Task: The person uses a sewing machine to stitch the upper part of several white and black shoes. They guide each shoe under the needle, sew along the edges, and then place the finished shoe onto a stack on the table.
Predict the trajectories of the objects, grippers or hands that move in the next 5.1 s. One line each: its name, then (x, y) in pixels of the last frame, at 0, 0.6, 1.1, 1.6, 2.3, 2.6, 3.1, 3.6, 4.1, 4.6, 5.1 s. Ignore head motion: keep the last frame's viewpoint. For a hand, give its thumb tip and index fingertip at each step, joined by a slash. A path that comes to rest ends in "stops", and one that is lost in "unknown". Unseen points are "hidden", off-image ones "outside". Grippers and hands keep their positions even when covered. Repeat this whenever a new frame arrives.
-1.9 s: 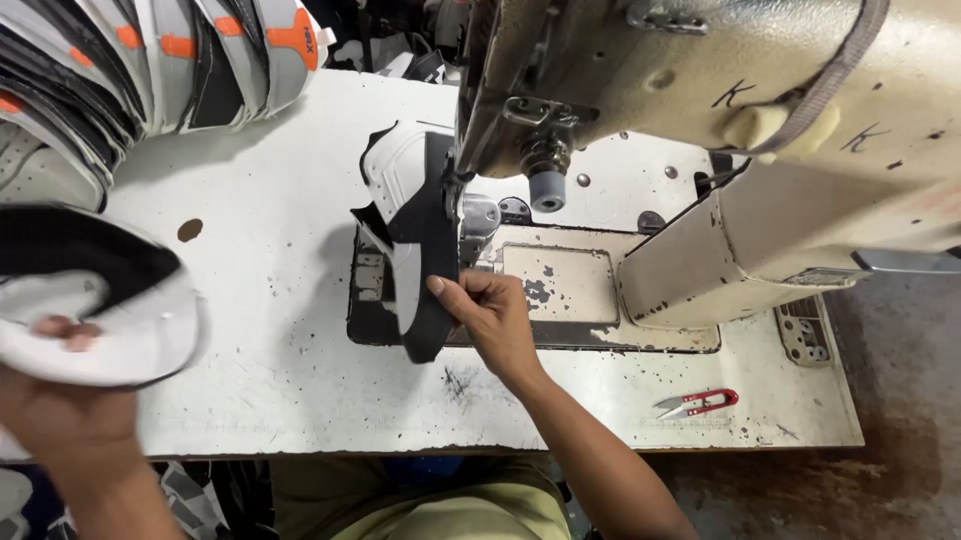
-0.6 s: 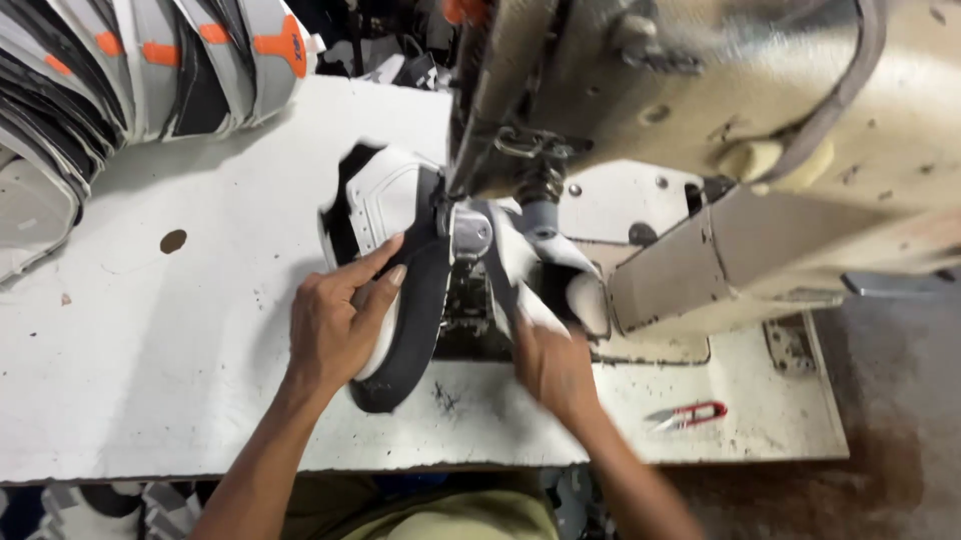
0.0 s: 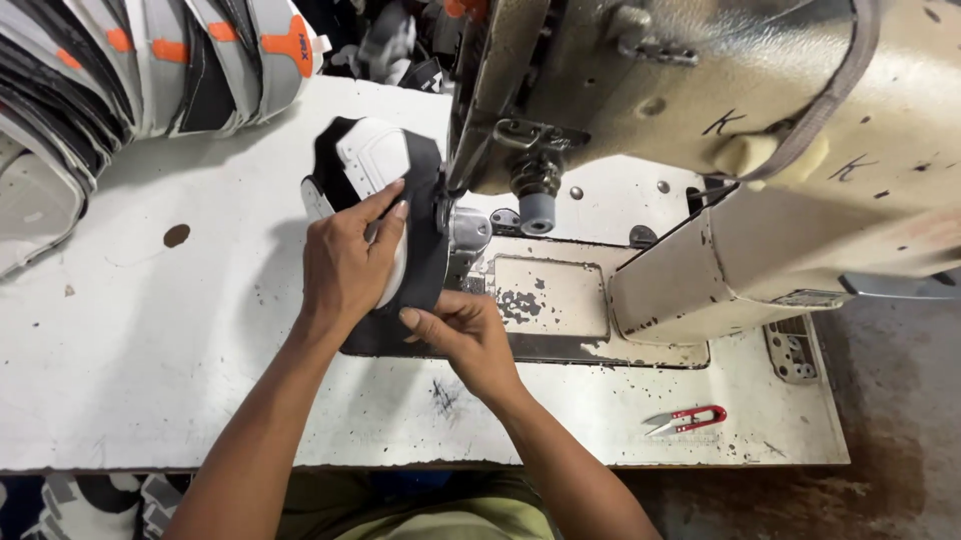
black and white shoe upper: (383, 210) (341, 252) (389, 279) (385, 292) (374, 241) (376, 245) (384, 283) (384, 254) (392, 257) (391, 239) (388, 227)
white and grey shoe upper with blue stripe: hidden hidden hidden hidden hidden hidden hidden (45, 268) (52, 299) (25, 314) (117, 315)
left hand: (404, 207)/(399, 183) (381, 259)/(367, 216) (414, 267)/(389, 209) (372, 347)/(340, 262) (365, 318)/(310, 230) (381, 281)/(311, 204) (147, 181)/(105, 159) (16, 342)/outside (34, 385)/(11, 395) (19, 398)/outside (109, 341)/(65, 300)
right hand: (405, 316)/(394, 316) (428, 264)/(423, 271) (433, 344)/(416, 336) (418, 281)/(414, 267) (408, 278)/(400, 291) (432, 278)/(422, 295) (421, 310)/(411, 310) (415, 317)/(439, 349) (422, 294)/(434, 330) (430, 282)/(426, 297) (433, 275)/(427, 282)

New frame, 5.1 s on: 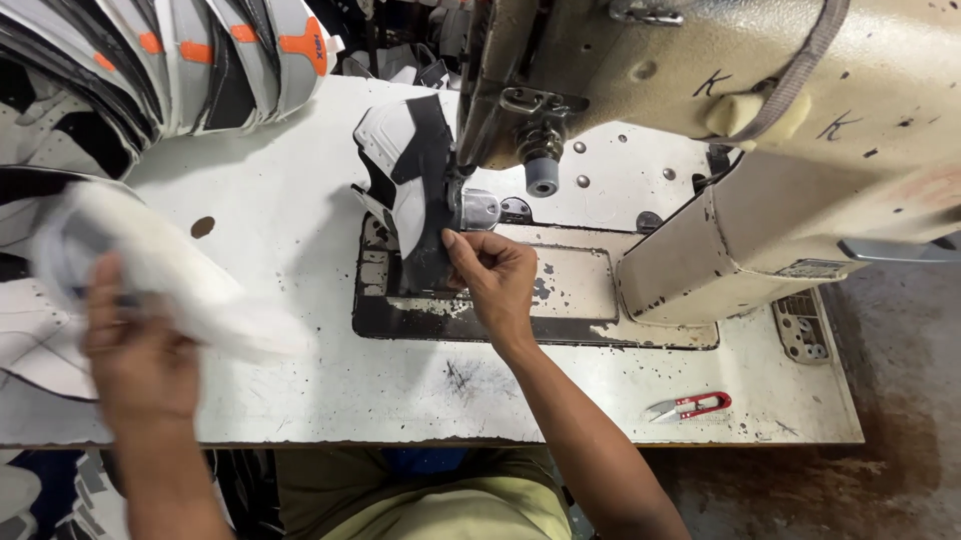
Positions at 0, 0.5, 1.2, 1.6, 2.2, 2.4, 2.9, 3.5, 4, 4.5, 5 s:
black and white shoe upper: (408, 187) (408, 129) (547, 270) (607, 332) hidden hidden hidden hidden hidden hidden hidden
white and grey shoe upper with blue stripe: (158, 270) (425, 260) (423, 210) (424, 234) (398, 190) (394, 193) (394, 254) (409, 246) (404, 269) (401, 233) (401, 222)
left hand: (152, 291)/(112, 255) (473, 281)/(429, 218) (449, 228)/(427, 187) (441, 212)/(427, 178) (415, 259)/(417, 198) (416, 231)/(416, 181) (412, 262)/(402, 201) (426, 233)/(402, 187) (396, 281)/(391, 224) (378, 241)/(344, 164) (396, 229)/(341, 170)
right hand: (452, 235)/(446, 244) (510, 259)/(500, 273) (510, 169)/(522, 141) (590, 231)/(593, 243) (423, 271)/(416, 277) (433, 240)/(422, 241) (446, 235)/(435, 239) (437, 320)/(429, 317) (449, 254)/(440, 256) (437, 266)/(427, 281) (412, 304)/(410, 297)

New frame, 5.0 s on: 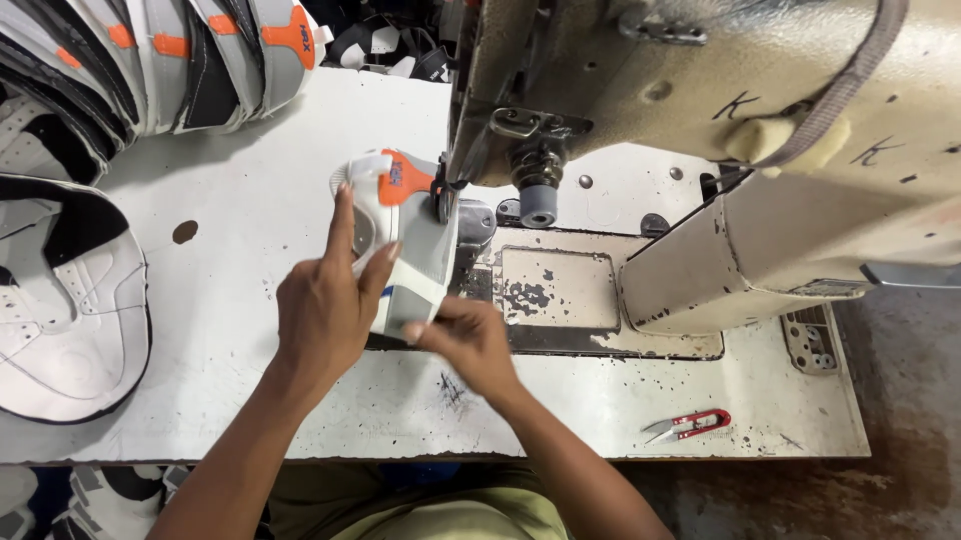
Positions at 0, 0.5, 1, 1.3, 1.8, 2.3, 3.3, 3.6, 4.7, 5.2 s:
white and grey shoe upper with blue stripe: (399, 243) (398, 286) (405, 259) (399, 189) (439, 138) (493, 187) hidden hidden hidden hidden
black and white shoe upper: (69, 297) (69, 283) (102, 299) (389, 338) (405, 271) (390, 236) (404, 245) (395, 220) (392, 279) (399, 262)
left hand: (393, 250)/(335, 188) (68, 333)/(23, 365) (4, 359)/(28, 341) (440, 376)/(371, 295) (428, 292)/(400, 227) (412, 263)/(400, 216) (400, 302)/(411, 225) (405, 271)/(406, 199) (420, 274)/(389, 214) (399, 322)/(330, 217)
right hand: (411, 327)/(409, 319) (434, 282)/(423, 291) (436, 296)/(430, 309) (457, 290)/(447, 296) (464, 264)/(471, 287) (497, 202)/(507, 186) (439, 331)/(418, 312) (417, 294)/(415, 304) (454, 271)/(443, 275) (432, 312)/(430, 282)

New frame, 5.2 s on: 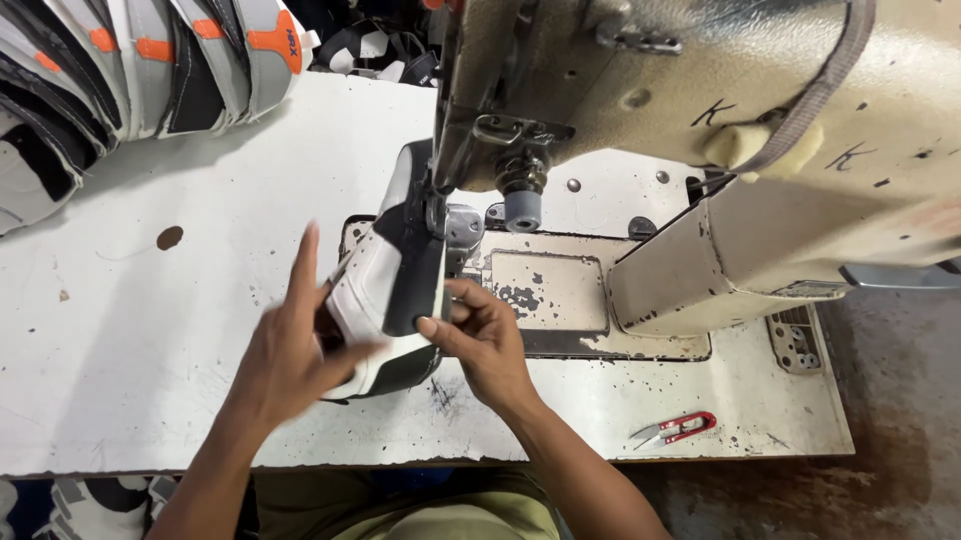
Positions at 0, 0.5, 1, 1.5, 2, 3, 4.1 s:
black and white shoe upper: (387, 278) (387, 295) (380, 256) (380, 239) (380, 296) (367, 205) (298, 134)
red thread snips: (679, 429) (679, 429) (679, 429) (679, 429) (679, 429) (682, 426) (698, 357)
left hand: (388, 338)/(316, 233) (379, 297)/(371, 238) (372, 295)/(318, 210) (390, 273)/(309, 209) (385, 361)/(344, 297) (395, 255)/(348, 212) (383, 161)/(307, 116)
right hand: (421, 328)/(419, 297) (415, 358)/(410, 356) (413, 290)/(399, 305) (410, 326)/(403, 324) (422, 301)/(411, 312) (687, 446)/(683, 429) (704, 386)/(717, 378)

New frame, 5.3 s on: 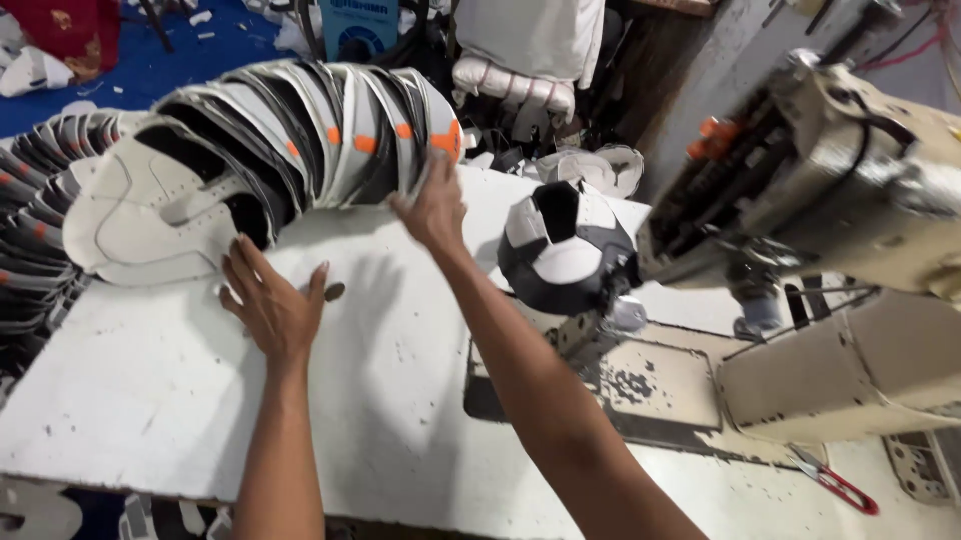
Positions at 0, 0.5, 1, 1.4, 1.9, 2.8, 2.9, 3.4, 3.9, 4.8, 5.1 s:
black and white shoe upper: (565, 249) (565, 249) (565, 249) (565, 249) (565, 249) (565, 249) (565, 249) (565, 249) (697, 312) hidden hidden
black and white shoe upper: (158, 210) (158, 210) (106, 494) (263, 476) (365, 535) (706, 453) (697, 425) (692, 398) (667, 382) (681, 382) (673, 369)
stack of shoe uppers: (285, 150) (286, 170) (243, 337) (249, 278) (247, 252) stops
left hand: (322, 266)/(238, 241) (315, 268)/(233, 242) (301, 354)/(255, 361) (373, 358)/(310, 343) outside (693, 437)/(664, 375) (681, 418)/(655, 358) (665, 387)/(643, 345) (668, 339)/(639, 317) (638, 432)/(640, 360) (644, 400)/(635, 336)
right hand: (393, 209)/(441, 152) (410, 159)/(427, 106) (391, 263)/(372, 195) (374, 360)/(360, 302) outside (711, 414)/(699, 414) (714, 411)/(704, 419) (686, 409)/(685, 430) (687, 358)/(682, 368) (654, 445)/(646, 443) (652, 414)/(639, 410)

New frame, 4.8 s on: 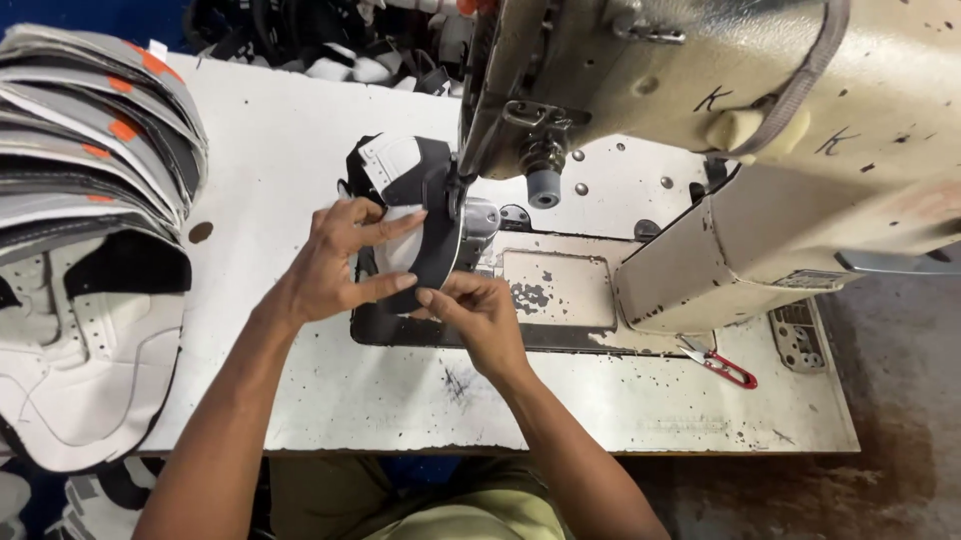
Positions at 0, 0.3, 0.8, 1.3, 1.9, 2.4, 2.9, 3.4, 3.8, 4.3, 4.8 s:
black and white shoe upper: (402, 218) (399, 209) (366, 224) (380, 284) (394, 277) (400, 275) (401, 248) (400, 232) (397, 269) (398, 262) (414, 194)
black and white shoe upper: (87, 348) (87, 348) (87, 348) (87, 348) (87, 348) (87, 348) (87, 348) (87, 348) (87, 348) (93, 361) (386, 332)
left hand: (410, 284)/(417, 219) (415, 254)/(417, 198) (427, 222)/(400, 190) (412, 281)/(387, 222) (411, 260)/(365, 197) (395, 271)/(388, 226) (392, 293)/(337, 214) (408, 224)/(339, 169) (163, 349)/(61, 356) (99, 456)/(73, 448) (414, 355)/(362, 282)
right hand: (424, 294)/(420, 295) (425, 267)/(418, 267) (449, 249)/(440, 239) (443, 247)/(438, 251) (424, 331)/(422, 296) (423, 329)/(422, 333) (436, 264)/(436, 283) (421, 309)/(414, 298) (423, 294)/(411, 297) (428, 291)/(415, 291) (443, 278)/(436, 307)

